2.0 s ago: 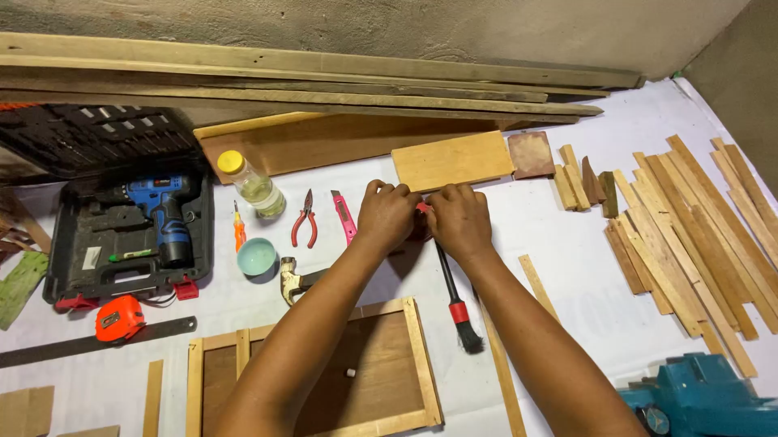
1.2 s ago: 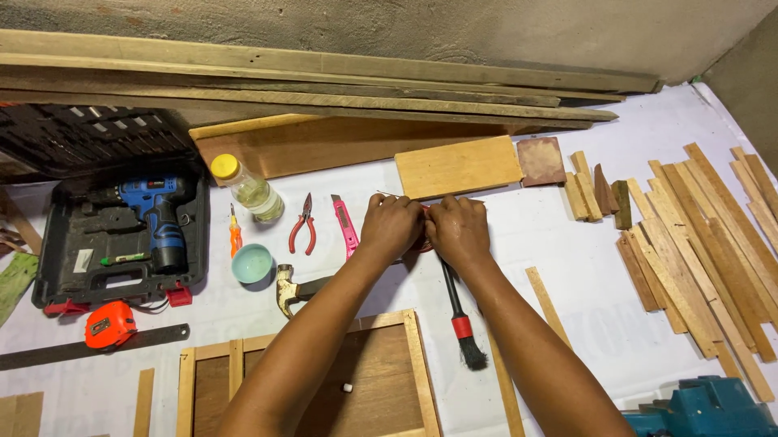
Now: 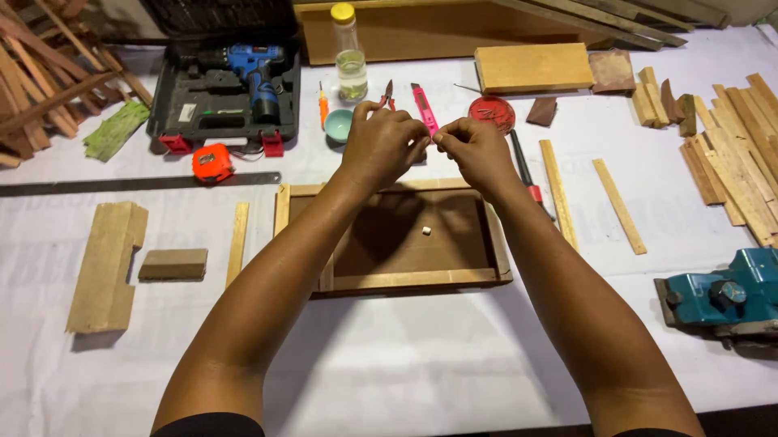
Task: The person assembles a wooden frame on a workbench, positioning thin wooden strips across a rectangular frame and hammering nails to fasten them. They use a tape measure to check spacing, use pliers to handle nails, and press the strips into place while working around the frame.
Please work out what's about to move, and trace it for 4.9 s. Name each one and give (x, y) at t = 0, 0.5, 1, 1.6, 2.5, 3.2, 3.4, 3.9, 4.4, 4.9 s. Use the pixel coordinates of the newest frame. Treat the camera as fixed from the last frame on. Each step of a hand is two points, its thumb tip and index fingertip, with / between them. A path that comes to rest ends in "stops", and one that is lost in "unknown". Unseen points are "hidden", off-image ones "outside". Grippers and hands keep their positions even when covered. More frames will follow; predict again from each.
small metal nail: (432, 137) (345, 184) (333, 168) (334, 168) (327, 169) (319, 170) (319, 169) (322, 168) (315, 173) (315, 173)
left hand: (428, 142)/(423, 140) (339, 186)/(339, 182) (336, 199)/(327, 168) (339, 203)/(327, 173) (336, 203)/(325, 177) (335, 205)/(323, 176) (335, 205)/(322, 177) (335, 203)/(323, 176) (337, 200)/(320, 163) (320, 269)/(316, 244)
right hand: (436, 137)/(437, 140) (356, 177)/(356, 179) (341, 161)/(347, 161) (340, 159)/(346, 157) (333, 166)/(338, 161) (326, 171)/(330, 165) (328, 171)/(331, 165) (330, 171)/(336, 165) (342, 190)/(338, 175) (332, 254)/(333, 241)

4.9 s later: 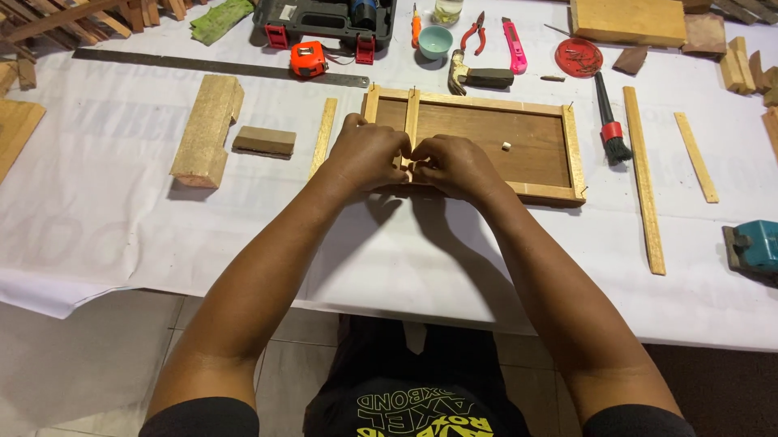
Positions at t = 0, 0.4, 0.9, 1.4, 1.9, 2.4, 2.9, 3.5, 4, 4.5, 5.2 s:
claw hammer with black handle: (479, 76) (479, 76) (479, 76) (479, 76) (467, 79) (464, 76) (441, 74) (436, 64) (430, 60) (423, 67) (424, 65)
left hand: (404, 183)/(403, 159) (407, 189)/(400, 179) (431, 157)/(426, 137) (457, 78)/(458, 67) (448, 74)/(443, 75) (448, 83)/(448, 80) (423, 75)/(415, 41) (417, 140)/(408, 112) (414, 141)/(408, 123) stops
right hand: (417, 171)/(417, 161) (416, 184)/(418, 171) (438, 149)/(442, 133) (474, 75)/(474, 58) (470, 83)/(470, 80) (468, 78)/(471, 75) (442, 86)/(450, 76) (430, 76)/(435, 56) (426, 73)/(429, 49) (422, 82)/(427, 61) (425, 80)/(431, 59)

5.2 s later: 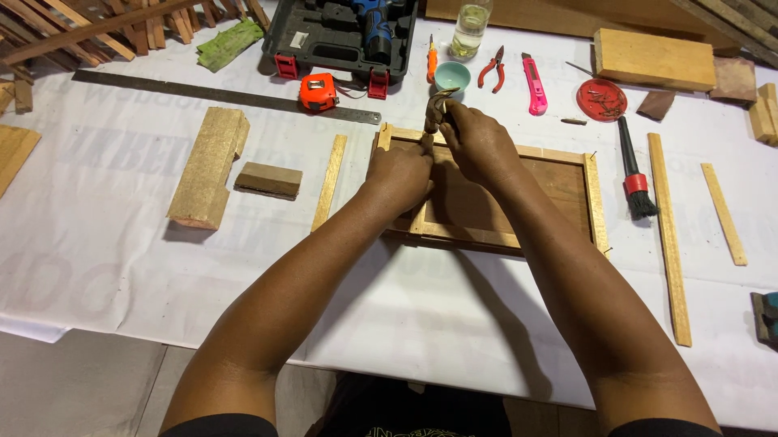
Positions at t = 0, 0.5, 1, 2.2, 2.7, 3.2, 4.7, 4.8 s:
claw hammer with black handle: (442, 112) (451, 92) (442, 112) (442, 114) (480, 131) (517, 139) (508, 117) (508, 117)
left hand: (430, 187)/(421, 167) (419, 180)/(420, 167) (427, 188)/(418, 169) (428, 187)/(419, 168) (434, 180)/(425, 149) (503, 180)/(516, 109) (551, 162)/(554, 142) (573, 175)/(573, 158)
right hand: (442, 126)/(449, 104) (447, 106)/(454, 82) (441, 125)/(446, 103) (442, 126)/(447, 105) (486, 145)/(486, 125) (520, 155)/(524, 127) (559, 158)/(563, 144) (580, 173)/(583, 162)

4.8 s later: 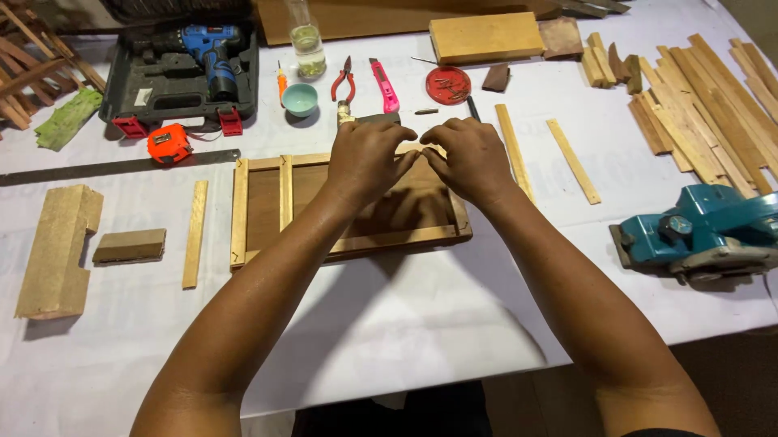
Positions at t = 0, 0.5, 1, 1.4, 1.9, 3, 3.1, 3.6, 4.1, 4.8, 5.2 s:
small metal nail: hidden hidden hidden hidden hidden (387, 143) (369, 155) (292, 192) (299, 217) (294, 230) (296, 232)
left hand: (417, 157)/(412, 141) (463, 122)/(459, 111) (448, 80)/(448, 74) (440, 81)/(439, 86) (441, 75)/(443, 79) (380, 147)/(372, 148) (368, 160)/(357, 161) (286, 200)/(276, 201) (288, 256)/(283, 231) (282, 249)/(278, 241) (286, 251)/(279, 244)
right hand: (426, 154)/(426, 142) (479, 119)/(484, 108) (474, 81)/(474, 72) (461, 80)/(456, 77) (460, 75)/(460, 71) (395, 150)/(397, 143) (377, 162)/(378, 153) (293, 199)/(295, 193) (297, 224)/(303, 216) (293, 239)/(295, 230) (297, 241)/(297, 233)

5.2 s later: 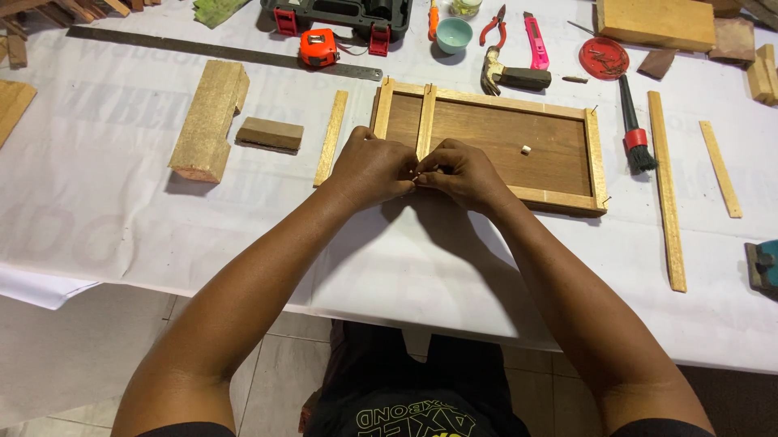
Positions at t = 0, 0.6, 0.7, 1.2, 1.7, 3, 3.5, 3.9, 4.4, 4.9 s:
claw hammer with black handle: (513, 76) (513, 76) (513, 76) (513, 76) (513, 76) (513, 76) (497, 86) (498, 80) (463, 130) (451, 133)
left hand: (413, 187)/(408, 179) (412, 190)/(408, 181) (411, 190)/(409, 181) (413, 192)/(409, 181) (414, 193)/(411, 180) (490, 87)/(485, 75) (490, 88)/(483, 74) (492, 93)/(491, 76) (436, 162)/(432, 107) (416, 175)/(413, 164)
right hand: (420, 181)/(421, 173) (420, 184)/(423, 178) (419, 184)/(423, 178) (421, 185)/(423, 176) (422, 187)/(422, 175) (501, 88)/(506, 77) (502, 87)/(507, 80) (495, 90)/(513, 79) (457, 140)/(466, 126) (453, 138)/(456, 143)

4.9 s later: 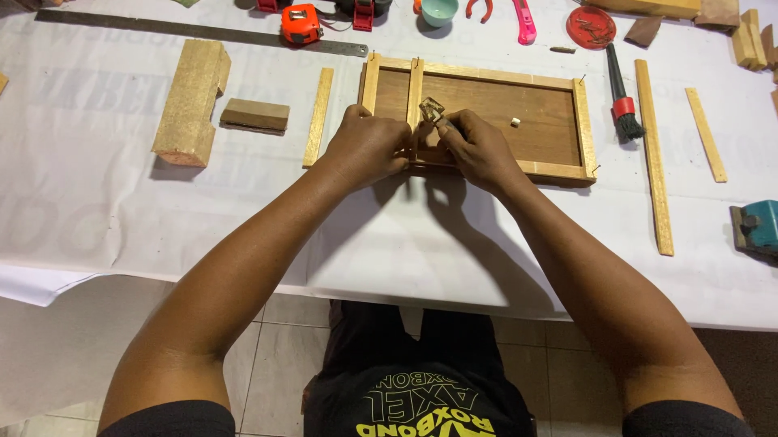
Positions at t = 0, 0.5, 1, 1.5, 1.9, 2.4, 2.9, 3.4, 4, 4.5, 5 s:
claw hammer with black handle: (440, 120) (437, 123) (433, 118) (426, 137) (431, 117) (427, 135) (426, 141) (433, 126) (449, 106) (435, 121) (432, 138)
left hand: (406, 164)/(402, 153) (405, 166)/(402, 162) (399, 165)/(403, 146) (400, 168)/(402, 148) (403, 180)/(405, 149) (406, 176)/(405, 138) stops
right hand: (441, 125)/(446, 130) (438, 130)/(443, 133) (437, 124)/(440, 131) (430, 137)/(438, 150) (437, 121)/(437, 130) (431, 137)/(435, 147) (429, 144)/(434, 150) (442, 134)/(441, 144) (462, 110)/(448, 121) (443, 125)/(440, 135) (436, 140)/(439, 144)

